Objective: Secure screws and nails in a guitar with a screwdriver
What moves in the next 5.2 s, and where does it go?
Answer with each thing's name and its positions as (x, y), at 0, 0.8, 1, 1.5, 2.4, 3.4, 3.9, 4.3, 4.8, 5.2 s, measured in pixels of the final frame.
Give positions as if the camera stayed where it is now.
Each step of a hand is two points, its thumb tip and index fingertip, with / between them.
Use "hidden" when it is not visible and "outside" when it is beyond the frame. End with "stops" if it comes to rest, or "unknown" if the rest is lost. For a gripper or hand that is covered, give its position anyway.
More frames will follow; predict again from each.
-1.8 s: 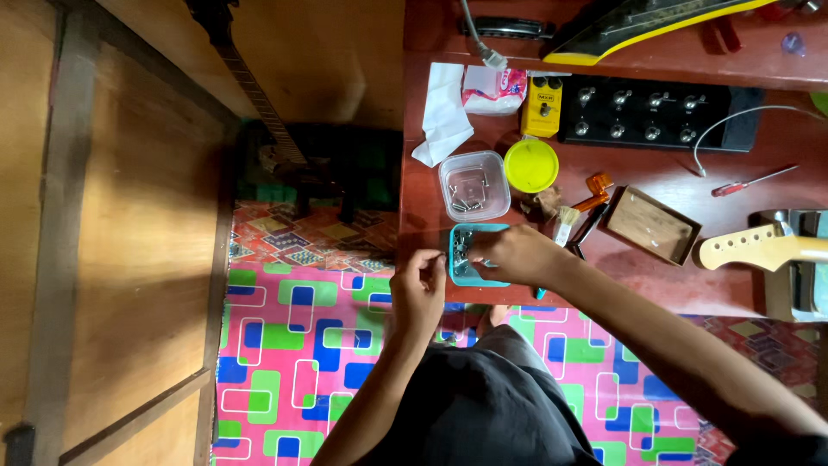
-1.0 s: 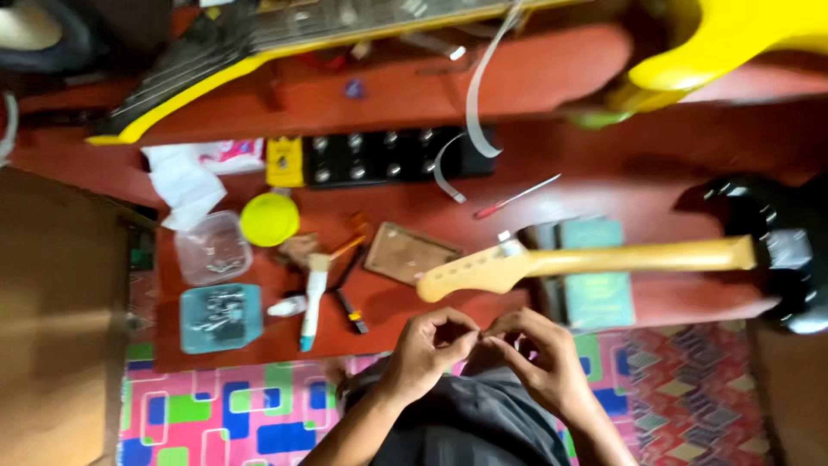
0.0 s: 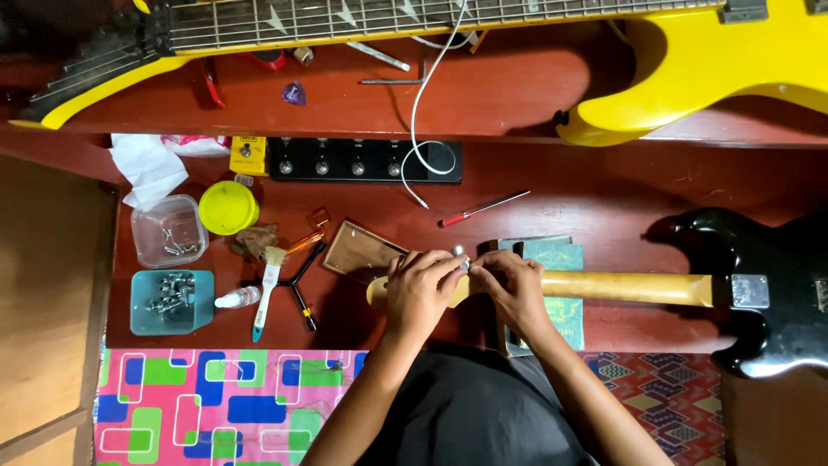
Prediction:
red-handled screwdriver: (481, 210) (483, 211) (487, 208) (543, 231) (529, 264) (495, 255) (493, 249) (492, 259) (514, 267) (500, 268)
left hand: (467, 271)/(465, 259) (465, 273)/(466, 258) (467, 273)/(465, 258) (467, 271)/(466, 260) (468, 268)/(468, 258) (518, 264)/(522, 247) (516, 270)/(516, 240) (530, 291)/(518, 247) (510, 292)/(518, 257) (518, 280)/(527, 263)
right hand: (471, 268)/(473, 265) (456, 228)/(448, 213) (454, 231)/(455, 225) (526, 234)/(526, 209) (548, 252)/(541, 257) (503, 270)/(499, 255) (504, 264)/(510, 249) (502, 271)/(509, 235) (523, 284)/(530, 277) (519, 284)/(526, 283)

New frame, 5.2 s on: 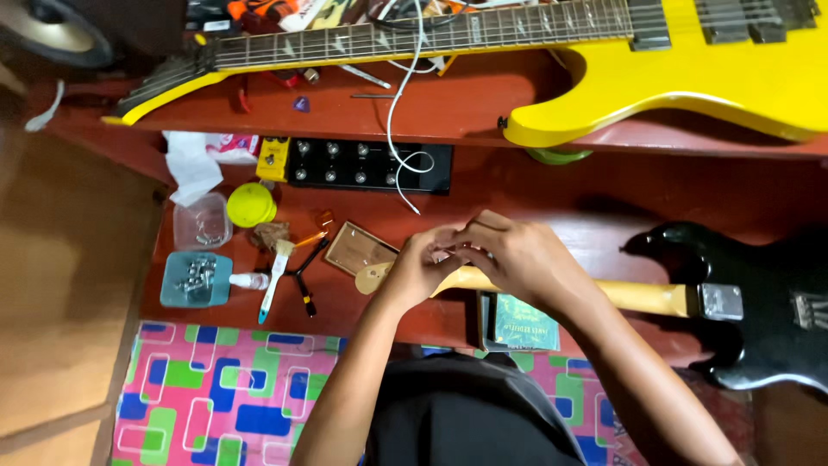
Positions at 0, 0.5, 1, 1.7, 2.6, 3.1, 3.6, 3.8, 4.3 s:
red-handled screwdriver: (458, 249) (460, 233) (466, 240) (464, 246) (145, 297) (115, 295) (89, 289) (69, 296) (209, 274)
chrome tuning peg: hidden hidden hidden hidden hidden hidden (125, 268) (114, 292) (256, 282)
left hand: (472, 258)/(478, 243) (460, 246)/(467, 244) (472, 257)/(472, 249) (468, 250)/(481, 237) (148, 312)/(170, 292) (116, 304)/(134, 293) (91, 289)/(110, 291) (93, 293)/(91, 307) (232, 274)/(246, 267)
right hand: (462, 251)/(467, 251) (471, 239)/(481, 239) (468, 251)/(477, 246) (471, 247)/(474, 242) (143, 304)/(144, 292) (225, 277)/(216, 281) (109, 268)/(112, 265) (91, 300)/(91, 292) (241, 315)/(250, 284)

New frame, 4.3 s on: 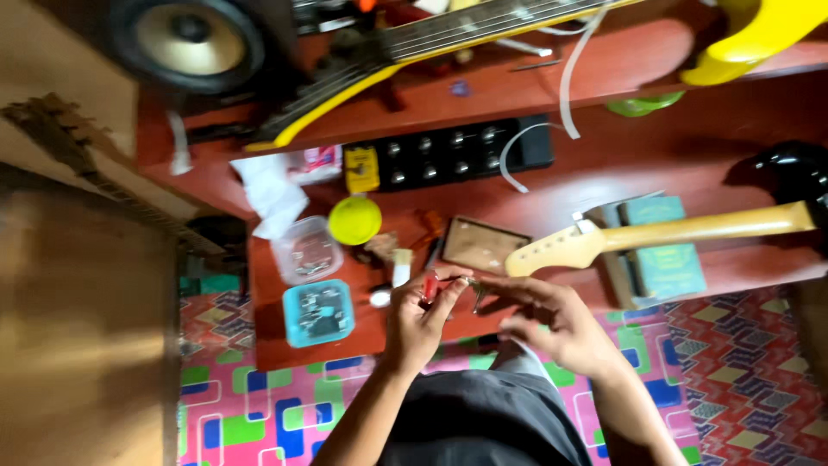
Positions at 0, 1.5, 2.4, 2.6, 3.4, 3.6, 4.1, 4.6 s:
red-handled screwdriver: (430, 290) (559, 217) (556, 232) (564, 237) (260, 343) (264, 341) (261, 354) (259, 357)
chrome tuning peg: (474, 287) (571, 221) (563, 229) stops
left hand: (462, 282)/(466, 273) (574, 218)/(567, 231) (572, 230)/(559, 233) (576, 233)/(568, 236) (278, 350)/(273, 348) (272, 347)/(267, 338) (268, 359)/(269, 349) (265, 361)/(272, 355)
right hand: (498, 321)/(484, 288) (580, 235)/(581, 225) (623, 237)/(615, 226) (619, 238)/(612, 233) (329, 330)/(328, 330) (312, 318)/(313, 328) (319, 321)/(323, 324) (327, 322)/(329, 321)

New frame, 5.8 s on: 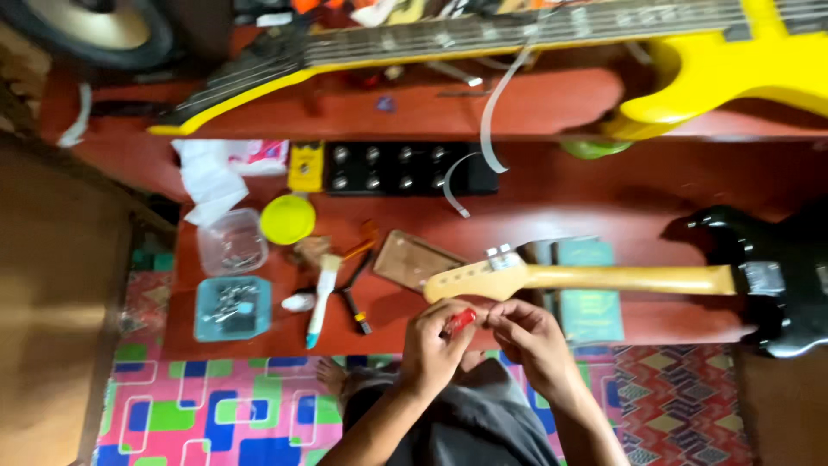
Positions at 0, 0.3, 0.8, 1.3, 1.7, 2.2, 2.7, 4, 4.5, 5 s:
red-handled screwdriver: (458, 322) (509, 298) (494, 268) (496, 268) (504, 272) (511, 270) (542, 278) (561, 254) stops
left hand: (475, 317)/(480, 316) (521, 294)/(526, 288) (495, 272)/(504, 261) (494, 270)/(505, 263) (500, 273)/(511, 268) (501, 274)/(513, 267) (504, 264)/(512, 261) (509, 265)/(509, 242) stops
right hand: (492, 319)/(491, 319) (531, 287)/(530, 287) (505, 275)/(513, 263) (507, 285)/(517, 277) (517, 282)/(512, 277) (508, 281)/(514, 279) (548, 288)/(544, 273) (574, 251)/(571, 246) stops

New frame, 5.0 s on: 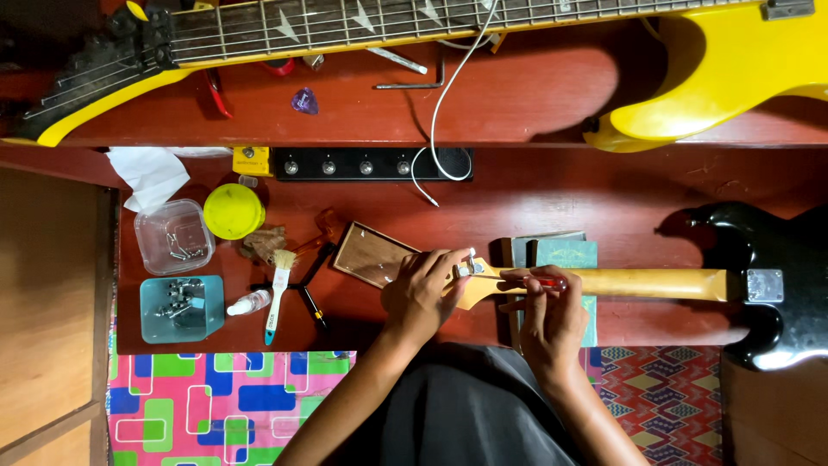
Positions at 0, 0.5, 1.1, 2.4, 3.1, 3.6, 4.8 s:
red-handled screwdriver: (523, 281) (522, 285) (502, 280) (527, 287) (524, 272) (517, 277) (505, 284)
left hand: (466, 280)/(468, 254) (482, 279)/(488, 264) (515, 302)/(527, 277) (519, 292)/(530, 260) (504, 278)/(511, 268) (509, 287)/(517, 282) (509, 290)/(521, 279)
right hand: (534, 279)/(536, 270) (500, 278)/(532, 287) (503, 289)/(510, 281) (513, 303)/(507, 274) (504, 284)/(521, 263) (511, 285)/(528, 270) (517, 288)/(531, 280)

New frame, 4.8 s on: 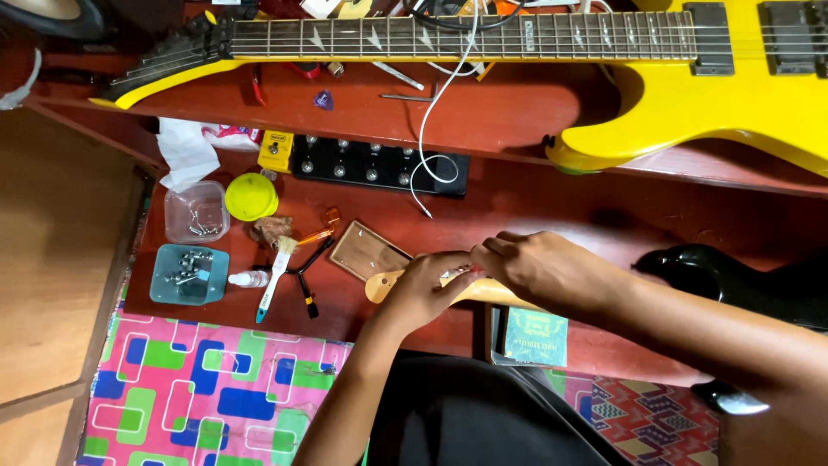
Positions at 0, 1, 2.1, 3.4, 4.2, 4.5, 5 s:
red-handled screwdriver: (474, 269) (214, 279) (140, 287) (406, 263) (409, 260) (389, 272) (132, 300)
chrome tuning peg: hidden hidden (157, 281) (427, 268) stops
left hand: (476, 275)/(488, 267) (221, 286)/(223, 286) (150, 296)/(159, 288) (429, 273)/(413, 289) (426, 273)/(419, 272) (405, 283)/(394, 285) (133, 316)/(130, 304)
right hand: (483, 272)/(497, 269) (321, 308)/(314, 295) (141, 274)/(154, 265) (425, 262)/(420, 260) (427, 264)/(421, 248) (412, 266)/(409, 252) (159, 295)/(165, 290)

